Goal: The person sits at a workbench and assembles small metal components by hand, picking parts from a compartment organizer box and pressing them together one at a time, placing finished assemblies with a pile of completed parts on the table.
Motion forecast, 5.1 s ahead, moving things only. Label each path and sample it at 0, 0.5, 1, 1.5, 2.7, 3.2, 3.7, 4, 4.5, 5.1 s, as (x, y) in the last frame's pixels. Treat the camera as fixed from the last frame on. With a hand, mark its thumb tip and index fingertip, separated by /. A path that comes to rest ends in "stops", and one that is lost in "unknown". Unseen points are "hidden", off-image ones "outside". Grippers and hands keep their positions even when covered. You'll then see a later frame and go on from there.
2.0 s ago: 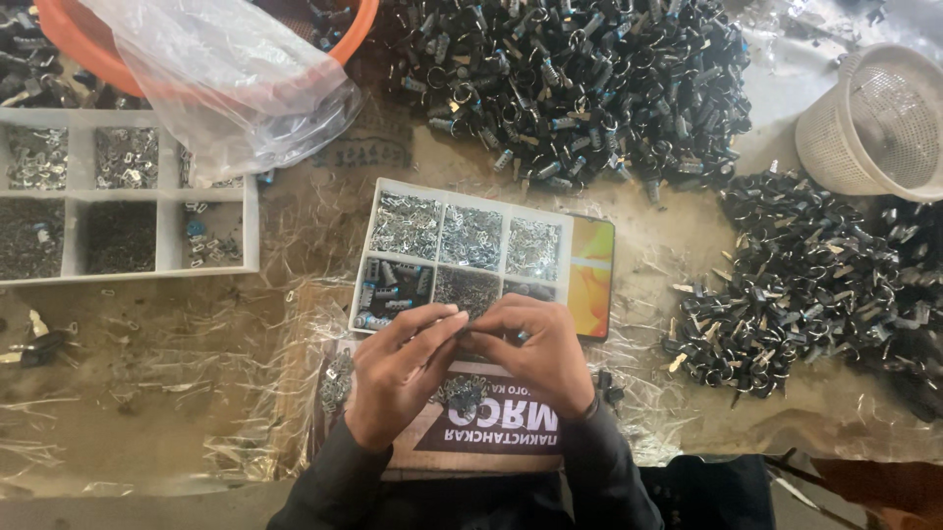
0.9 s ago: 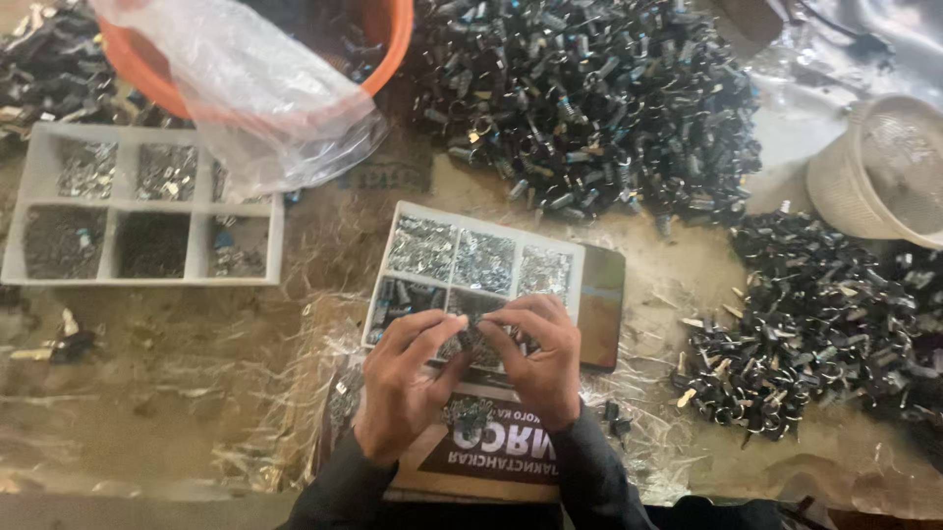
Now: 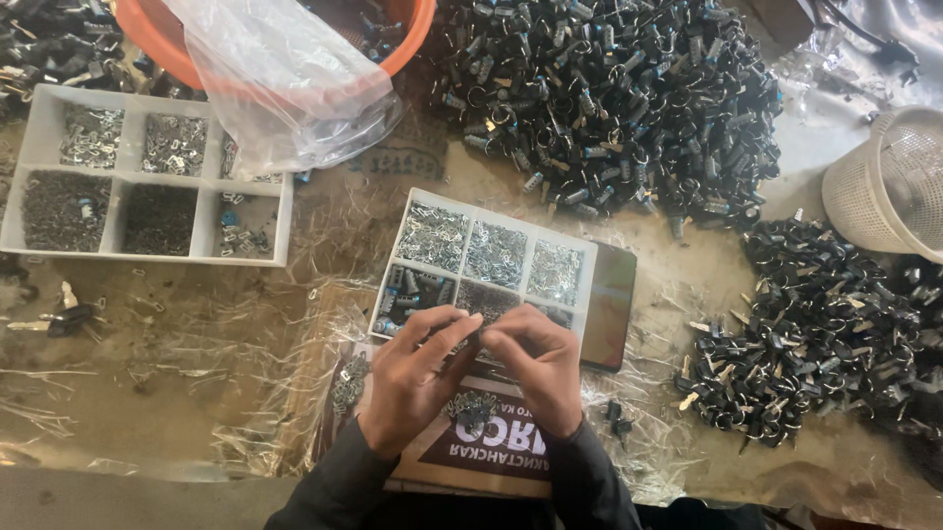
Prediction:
grey lock cylinder with blue end: (479, 336) (476, 337) (479, 336) (484, 335) (476, 332) (477, 333) (484, 349) (485, 353) (442, 407) (533, 482)
left hand: (472, 348)/(475, 317) (476, 351)/(471, 315) (482, 350)/(475, 318) (480, 353)/(476, 317) (470, 341)/(470, 314) (470, 342)/(473, 316) (486, 359)/(483, 331) (491, 371)/(489, 338) (458, 427)/(433, 385) (533, 501)/(535, 462)
right hand: (486, 338)/(484, 334) (487, 336)/(485, 336) (493, 322)/(498, 309) (501, 310)/(506, 305) (489, 344)/(488, 332) (491, 347)/(489, 335) (495, 355)/(499, 340) (496, 362)/(497, 342) (555, 459)/(565, 441) (525, 495)/(553, 455)

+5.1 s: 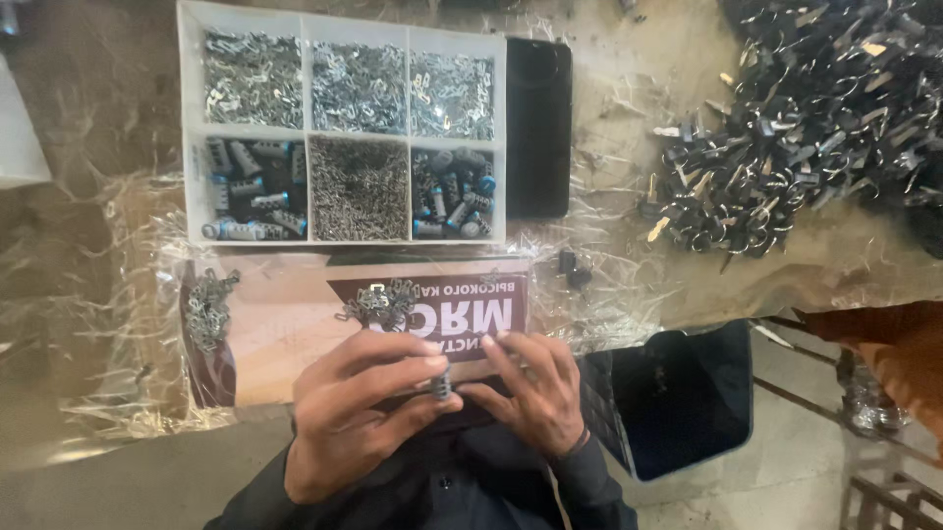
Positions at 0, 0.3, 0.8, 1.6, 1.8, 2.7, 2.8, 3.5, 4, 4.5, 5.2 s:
grey lock cylinder with blue end: (441, 383) (454, 379) (478, 375) (470, 379) (479, 387) (475, 376) (479, 377) (482, 389) (426, 390) (346, 381) (418, 407)
left hand: (450, 402)/(435, 360) (461, 398)/(451, 357) (480, 397)/(474, 351) (472, 399)/(462, 364) (478, 407)/(474, 374) (479, 394)/(470, 354) (481, 401)/(474, 360) (481, 409)/(477, 368) (433, 416)/(415, 372) (360, 398)/(329, 358) (417, 432)/(409, 383)
right hand: (469, 382)/(487, 334) (475, 380)/(485, 343) (515, 370)/(522, 371) (481, 381)/(488, 368) (489, 384)/(487, 362) (486, 390)/(487, 382) (515, 375)/(518, 371) (495, 382)/(501, 377) (454, 375)/(465, 352) (390, 387)/(399, 328) (448, 431)/(452, 419)

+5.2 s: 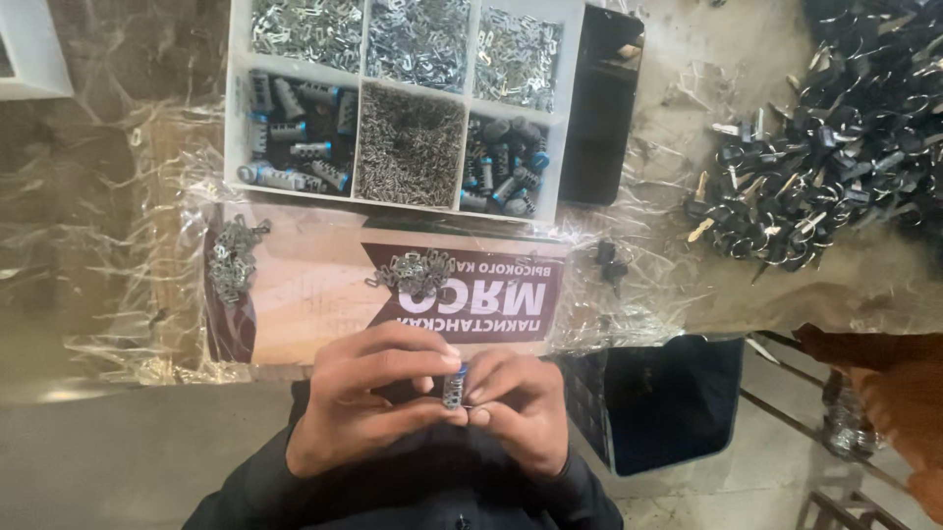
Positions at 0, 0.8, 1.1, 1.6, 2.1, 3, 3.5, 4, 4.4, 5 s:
grey lock cylinder with blue end: (455, 386) (460, 383) (468, 383) (476, 386) (482, 381) (469, 373) (465, 392) (472, 386) (480, 391) (416, 401)
left hand: (450, 412)/(450, 361) (459, 409)/(453, 364) (464, 405)/(460, 365) (460, 407)/(466, 370) (469, 406)/(471, 372) (470, 396)/(463, 353) (463, 412)/(460, 367) (470, 407)/(465, 363) (476, 406)/(478, 368) (423, 419)/(404, 387)
right hand: (475, 413)/(480, 401) (470, 381)/(478, 380) (477, 380)/(487, 382) (482, 381)/(495, 384) (481, 400)/(489, 388) (492, 371)/(484, 354) (497, 395)/(504, 395) (486, 395)/(492, 377) (495, 391)/(500, 360) (452, 395)/(447, 360)

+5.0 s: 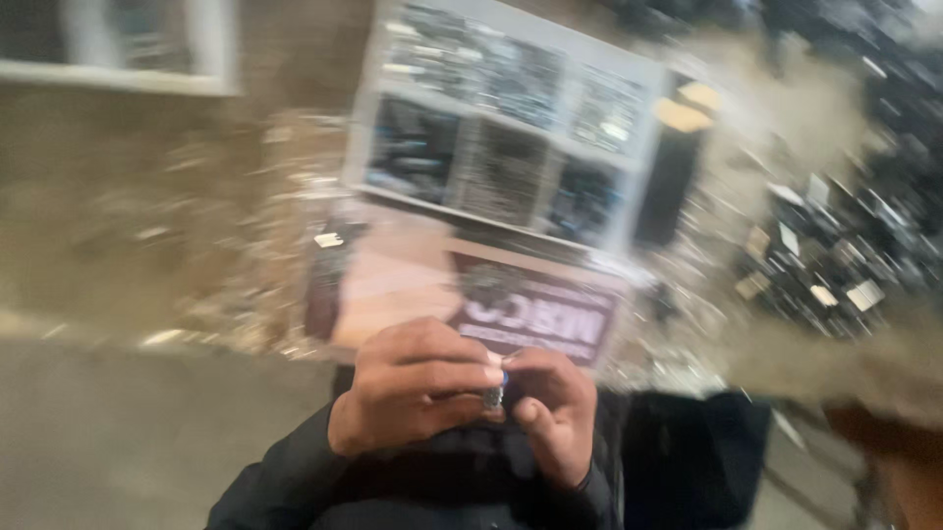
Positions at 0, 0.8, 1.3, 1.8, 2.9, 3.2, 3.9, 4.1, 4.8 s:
grey lock cylinder with blue end: (495, 390) (300, 349) (470, 377) (483, 385) (520, 380) (528, 385) (520, 386) (534, 392) (558, 341)
black-headed keys on a ring: (659, 302) (659, 302) (659, 302) (659, 302) (659, 302) (659, 302) (659, 302) (659, 302) (658, 325)
left hand: (496, 409)/(491, 375) (326, 368)/(280, 332) (472, 401)/(466, 358) (482, 414)/(482, 358) (519, 407)/(526, 356) (523, 408)/(531, 363) (518, 401)/(525, 357) (530, 414)/(532, 365) (542, 352)/(559, 328)
right hand: (514, 397)/(511, 366) (379, 364)/(408, 293) (499, 379)/(516, 375) (492, 397)/(507, 391) (525, 384)/(563, 329) (550, 402)/(561, 397) (532, 406)/(535, 391) (548, 398)/(568, 355) (670, 319)/(679, 306)

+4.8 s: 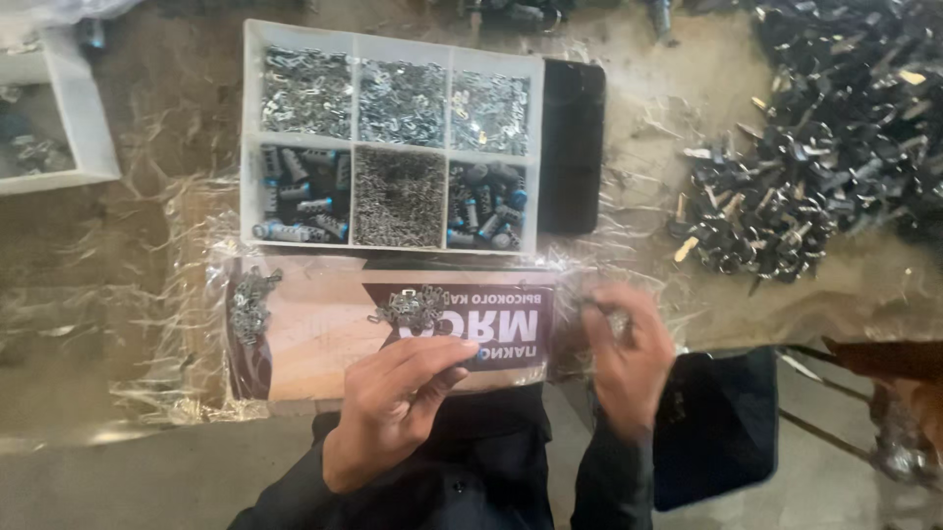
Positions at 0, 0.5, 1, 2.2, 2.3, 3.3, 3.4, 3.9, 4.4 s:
grey lock cylinder with blue end: (471, 356) (472, 363) (458, 384) hidden hidden hidden hidden hidden hidden
black-headed keys on a ring: (597, 309) (530, 361) (495, 375) hidden hidden hidden hidden hidden hidden
black-headed keys on a ring: hidden hidden hidden hidden hidden (809, 195) (783, 239) (653, 268) (669, 274)
left hand: (461, 369)/(466, 344) (468, 376)/(473, 349) (448, 396)/(449, 373) (417, 367)/(404, 351) (419, 366)/(408, 350) unknown
right hand: (592, 307)/(598, 291) (535, 364)/(539, 347) (485, 389)/(489, 365) (713, 201)/(758, 175) (725, 179)/(766, 152) (790, 195)/(789, 185) (795, 233)/(784, 227) (650, 270)/(674, 256) (655, 252)/(674, 252)

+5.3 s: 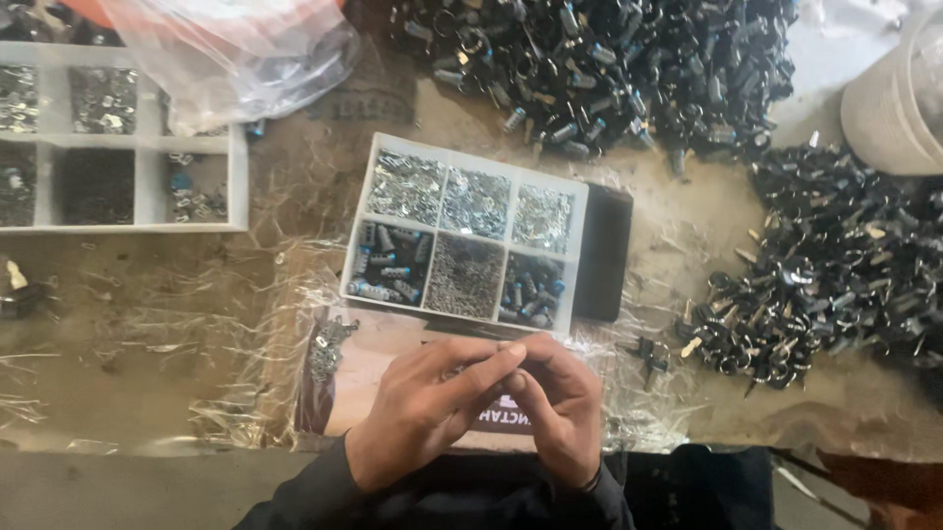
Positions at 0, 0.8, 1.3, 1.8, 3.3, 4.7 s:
grey lock cylinder with blue end: (508, 367) (452, 259) (456, 271) (461, 277) (453, 282) (451, 287)
left hand: (499, 392)/(514, 349) (451, 281)/(446, 236) (452, 290)/(439, 251) (455, 295)/(447, 261) (449, 301)/(433, 263) (447, 303)/(435, 263)
right hand: (514, 377)/(508, 358) (478, 259)/(480, 244) (474, 276)/(466, 264) (473, 285)/(468, 277) (473, 275)/(474, 283) (468, 293)/(468, 290)

